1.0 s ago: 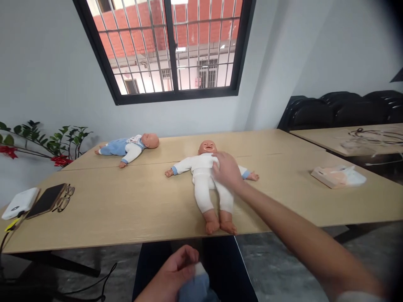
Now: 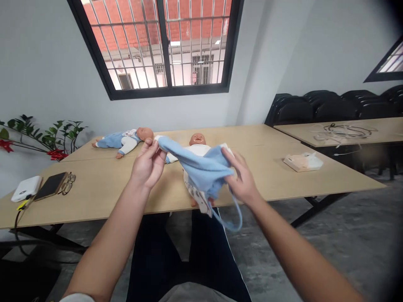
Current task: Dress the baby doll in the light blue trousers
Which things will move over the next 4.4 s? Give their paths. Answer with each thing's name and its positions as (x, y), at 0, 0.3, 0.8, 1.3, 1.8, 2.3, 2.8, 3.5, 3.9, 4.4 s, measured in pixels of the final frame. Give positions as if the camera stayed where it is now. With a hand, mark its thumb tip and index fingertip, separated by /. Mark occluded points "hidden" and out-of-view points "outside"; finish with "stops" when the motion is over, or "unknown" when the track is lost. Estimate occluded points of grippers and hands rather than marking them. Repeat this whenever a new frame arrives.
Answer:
light blue trousers: (203, 172) (195, 121) (192, 175) (192, 176) (198, 185) (198, 183) (200, 175) (197, 176) stops
left hand: (160, 138)/(152, 139) (156, 101)/(148, 106) (180, 209)/(186, 213) (156, 172)/(159, 176) (183, 165)/(182, 167) (183, 167)/(181, 170) (185, 163)/(183, 164) (182, 161)/(182, 162) (185, 163)/(184, 163) (183, 161)/(180, 153)
right hand: (221, 169)/(221, 146) (231, 105)/(225, 97) (227, 201)/(216, 194) (219, 185)/(216, 180) (219, 171)/(213, 173) (195, 152)/(192, 151) (209, 141)/(210, 139) (205, 141)/(206, 143) (204, 146)/(203, 145) (197, 152)/(195, 142)

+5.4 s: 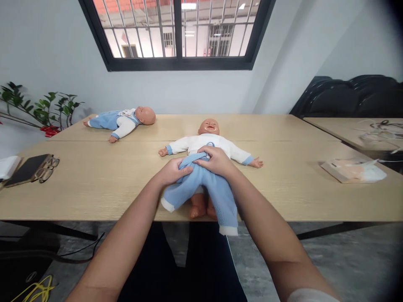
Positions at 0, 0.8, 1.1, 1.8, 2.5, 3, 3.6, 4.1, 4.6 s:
light blue trousers: (202, 180) (203, 176) (203, 176) (206, 180) (207, 179) (207, 181) (209, 187) (215, 198) (214, 198)
left hand: (194, 168)/(193, 164) (194, 176)/(198, 164) (191, 158)/(190, 154) (193, 186)/(198, 153) (194, 175)/(197, 152) (191, 174)/(196, 166) (191, 176)/(193, 176) (193, 185)/(193, 186) (193, 189)/(191, 189)
right hand: (195, 161)/(196, 155) (201, 153)/(204, 148) (195, 159)/(195, 155) (199, 160)/(194, 158) (197, 161)/(193, 158) (197, 164)/(192, 162) (193, 159)/(191, 162) (198, 176)/(194, 174) (197, 178)/(185, 173)

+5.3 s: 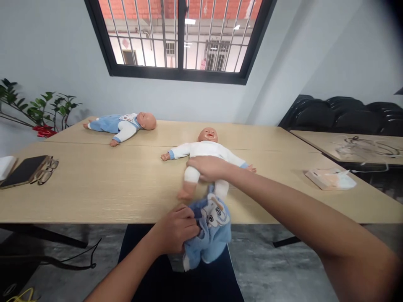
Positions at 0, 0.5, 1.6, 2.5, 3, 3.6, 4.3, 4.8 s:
light blue trousers: (209, 230) (194, 218) (174, 212) (175, 206) (180, 206) (182, 206) (185, 206) (186, 206)
left hand: (192, 231)/(193, 234) (176, 202)/(180, 197) (167, 185)/(157, 184) (167, 185)/(165, 177) (179, 188)/(175, 177) (173, 183)/(172, 181) (177, 189)/(173, 179) (177, 191)/(173, 179)
right hand: (197, 174)/(189, 169) (200, 176)/(193, 173) (186, 185)/(183, 178) (185, 178)/(182, 172) (186, 174)/(184, 171) (183, 175)/(183, 176) (185, 176)/(180, 172) (183, 183)/(186, 181)

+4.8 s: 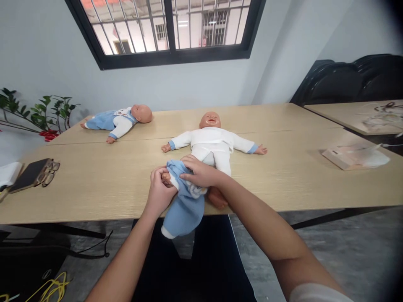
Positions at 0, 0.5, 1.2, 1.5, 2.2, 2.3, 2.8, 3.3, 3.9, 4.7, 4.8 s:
light blue trousers: (184, 198) (186, 182) (196, 160) (191, 163) (195, 162) (194, 162) (194, 163) (198, 167) (204, 166) stops
left hand: (175, 183)/(169, 171) (171, 178)/(162, 171) (168, 174)/(162, 169) (161, 171)/(157, 169) (158, 173)/(156, 171) (158, 174)/(157, 172) (163, 179)/(160, 176) (169, 187)/(165, 183) (176, 196)/(173, 193) (226, 143)/(218, 145) (222, 155)/(214, 154)
right hand: (179, 175)/(182, 172) (191, 151)/(190, 152) (217, 133)/(217, 130) (214, 140)/(212, 138) (221, 140)/(217, 139) (222, 142)/(220, 142) (225, 143)/(218, 143) (217, 159)/(210, 152) (222, 144)/(217, 137) (226, 143)/(221, 142) (229, 140)/(223, 135)

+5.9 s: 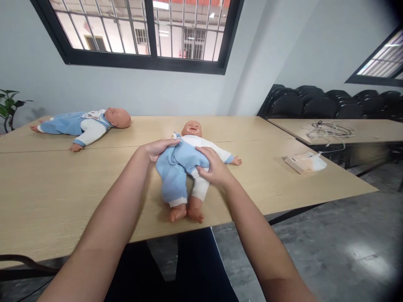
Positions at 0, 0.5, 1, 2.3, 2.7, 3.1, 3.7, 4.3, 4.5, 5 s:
baby doll in white top: (190, 161) (190, 161) (190, 161) (190, 161) (190, 161) (190, 161) (187, 154) (191, 153) stops
light blue trousers: (180, 165) (181, 164) (182, 165) (184, 175) (185, 176) (176, 177) (174, 179) (192, 187) (192, 183) (197, 175)
left hand: (182, 140)/(185, 146) (185, 140)/(185, 143) (193, 146)/(193, 146) (200, 167)/(198, 159) (193, 171)/(193, 166) (177, 172)/(183, 172) (172, 177)/(179, 179) (190, 181)/(196, 181) (188, 172)/(186, 169) (191, 178)/(192, 182)
right hand: (198, 167)/(195, 148) (200, 166)/(200, 144) (201, 168)/(199, 142) (198, 167)/(198, 162) (197, 171)/(201, 169) (199, 162)/(204, 172) (207, 152)/(202, 158) (199, 155)/(212, 143) (200, 154)/(214, 142) (199, 155)/(205, 144)

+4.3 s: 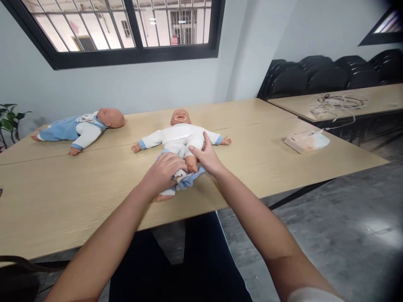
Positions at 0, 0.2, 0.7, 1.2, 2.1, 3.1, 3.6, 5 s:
light blue trousers: (183, 177) (182, 173) (185, 165) (188, 159) (186, 159) (194, 152) (193, 152) (187, 156)
left hand: (181, 171)/(187, 171) (178, 163)/(175, 160) (179, 168)/(181, 172) (182, 164)/(184, 159) (184, 168)/(187, 157) (184, 168)/(178, 156) (192, 173)/(189, 160) (166, 144)/(169, 148)
right hand: (188, 145)/(203, 131) (188, 145)/(205, 131) (188, 145)/(196, 134) (190, 145)/(187, 147) (186, 149)/(185, 148) (208, 134)/(209, 137) (212, 136)/(212, 138) (190, 195)/(188, 190)

